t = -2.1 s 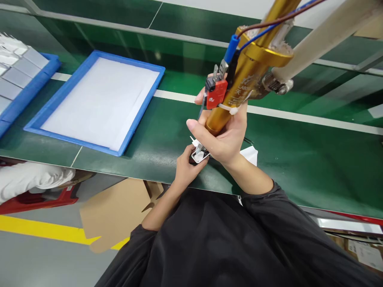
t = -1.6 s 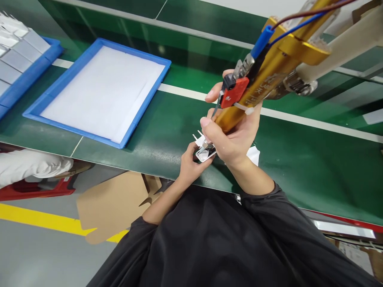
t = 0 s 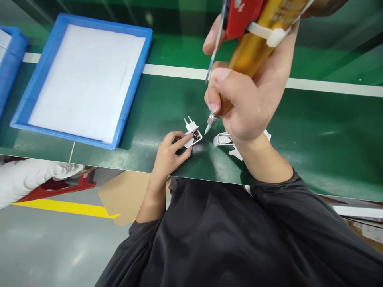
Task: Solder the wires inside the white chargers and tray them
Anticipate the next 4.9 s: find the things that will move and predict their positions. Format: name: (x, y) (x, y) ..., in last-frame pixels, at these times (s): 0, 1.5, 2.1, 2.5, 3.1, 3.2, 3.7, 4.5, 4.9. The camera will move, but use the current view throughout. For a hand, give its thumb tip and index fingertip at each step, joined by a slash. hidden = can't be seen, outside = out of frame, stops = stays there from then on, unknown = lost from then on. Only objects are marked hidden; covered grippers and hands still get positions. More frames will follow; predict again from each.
gold dispensing gun with red switch: (272, 22) outside outside outside outside outside outside outside (232, 34)
white plug charger: (193, 137) (193, 138) (177, 125) (164, 117) stops
white plug charger: (224, 140) (224, 140) (224, 140) (224, 140) (224, 135) (224, 135) (226, 134) (197, 137) (191, 140)
left hand: (189, 147)/(193, 135) (198, 140)/(198, 129) (185, 128)/(173, 113) (201, 133)/(187, 103) (217, 143)/(220, 135) (217, 142)/(221, 134) (222, 146)/(222, 139) (204, 141)/(197, 130) (200, 142)/(192, 132)
right hand: (219, 73)/(252, 26) (230, 46)/(241, 17) (237, 36)/(259, 0) (259, 21)/outside (262, 16)/outside (265, 14)/outside (258, 12)/outside (211, 50)/(238, 18) (184, 87)/(199, 43)

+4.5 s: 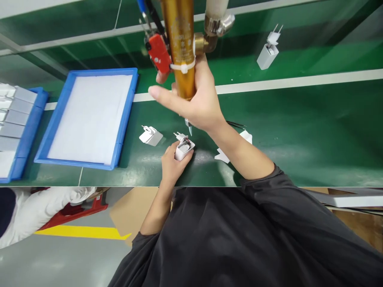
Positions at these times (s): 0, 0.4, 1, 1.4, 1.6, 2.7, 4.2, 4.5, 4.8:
gold dispensing gun with red switch: (181, 46) (168, 79) (171, 83) (171, 84) (171, 85) (172, 88) (186, 64) (188, 60) (190, 58)
white plug charger: (184, 148) (177, 153) (178, 153) (178, 153) (181, 153) (190, 149) (180, 152) (174, 147) (158, 141)
left hand: (191, 152)/(183, 143) (186, 153)/(178, 145) (187, 154)/(179, 144) (187, 154)/(180, 148) (191, 153)/(184, 147) (200, 151)/(189, 147) (185, 155)/(178, 143) (179, 150)/(171, 139) (165, 141)/(145, 121)
right hand: (151, 95)/(170, 68) (144, 119)/(147, 89) (151, 117)/(142, 92) (145, 120)/(143, 87) (140, 127)/(144, 92) (149, 137)/(156, 108) (161, 100)/(166, 71) (161, 95)/(170, 72) (167, 89)/(178, 75)

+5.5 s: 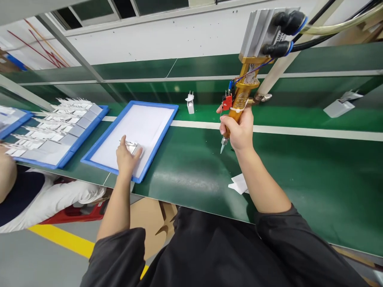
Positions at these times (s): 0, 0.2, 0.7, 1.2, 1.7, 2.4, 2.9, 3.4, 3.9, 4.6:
gold dispensing gun with red switch: (241, 100) (244, 97) (240, 100) (241, 100) (238, 100) (220, 125) stops
white plug charger: (190, 105) (190, 105) (186, 102) (197, 122) (204, 170) (200, 173) (200, 174) (201, 173) (209, 175) (210, 171)
left hand: (142, 150)/(124, 137) (144, 154)/(121, 141) (185, 107)/(168, 92) (194, 129)/(194, 114) (198, 164)/(198, 155) (204, 177)/(201, 166) (205, 178)/(201, 166) (205, 178)/(200, 166) (219, 179)/(210, 172) (216, 175)/(208, 167)
right hand: (222, 120)/(229, 110) (225, 115)/(233, 107) (223, 114)/(228, 105) (225, 112)/(230, 105) (219, 115)/(225, 109) (191, 146)/(204, 129) (195, 146)/(203, 121) (191, 148)/(202, 128) (191, 149)/(200, 133) (192, 151)/(200, 135)

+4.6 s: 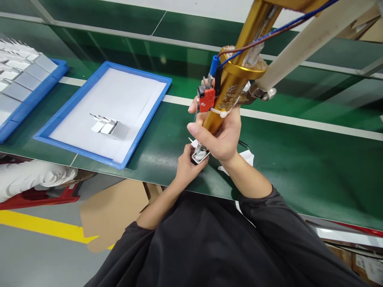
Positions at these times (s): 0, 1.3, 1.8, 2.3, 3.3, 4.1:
gold dispensing gun with red switch: (226, 97) (229, 86) (231, 85) (235, 86) (243, 74) hidden
white plug charger: (200, 154) (184, 153) (186, 154) (151, 141) (116, 131) (116, 131)
white plug charger: (318, 84) (318, 84) (318, 84) (318, 84) (318, 84) (192, 136)
left hand: (206, 158)/(198, 150) (192, 153)/(189, 148) (191, 159)/(189, 145) (154, 140)/(143, 130) (155, 105)/(136, 80) (184, 143)/(183, 125)
right hand: (190, 125)/(199, 108) (194, 103)/(210, 90) (197, 101)/(212, 93) (198, 110)/(216, 95) (214, 97)/(224, 87) unknown

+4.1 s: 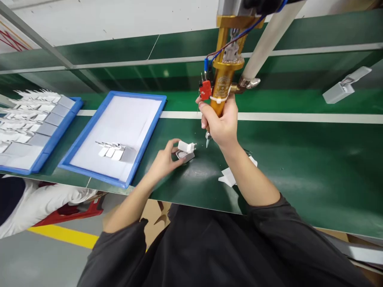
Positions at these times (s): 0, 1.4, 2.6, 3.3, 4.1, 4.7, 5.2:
gold dispensing gun with red switch: hidden (195, 120) (196, 124) (195, 126) (209, 102) (210, 99) (213, 96)
white plug charger: (186, 152) (179, 179) (190, 179) (189, 173) (177, 171) (179, 168) (181, 168)
left hand: (183, 157)/(180, 139) (192, 174)/(188, 162) (205, 174)/(200, 164) (204, 172)/(198, 165) (188, 173)/(184, 160) (185, 169)/(185, 156) (188, 168)/(183, 160)

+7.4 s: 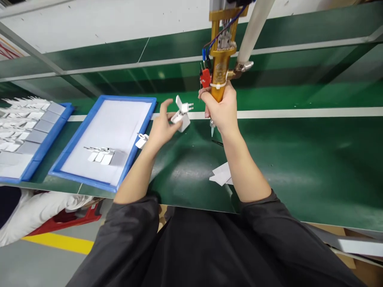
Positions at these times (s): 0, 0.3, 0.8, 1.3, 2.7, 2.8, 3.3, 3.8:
gold dispensing gun with red switch: (220, 74) (210, 81) (179, 112) (173, 128) (171, 129) (171, 129) (170, 136) (171, 134)
white plug charger: (181, 116) (174, 168) (174, 171) (173, 176) (175, 176) (175, 176) (186, 177) (186, 176)
left hand: (181, 124)/(174, 102) (180, 175)/(174, 158) (185, 172)/(179, 165) (185, 177)/(179, 168) (186, 177)/(181, 168) (185, 177)/(182, 168) (197, 177)/(190, 167) (198, 177)/(189, 168)
right hand: (201, 92)/(204, 90) (189, 94)/(195, 95) (152, 139)/(165, 126) (145, 156)/(156, 140) (143, 158)/(156, 139) (140, 159)/(155, 141) (146, 161)/(148, 144) (141, 164)/(151, 150)

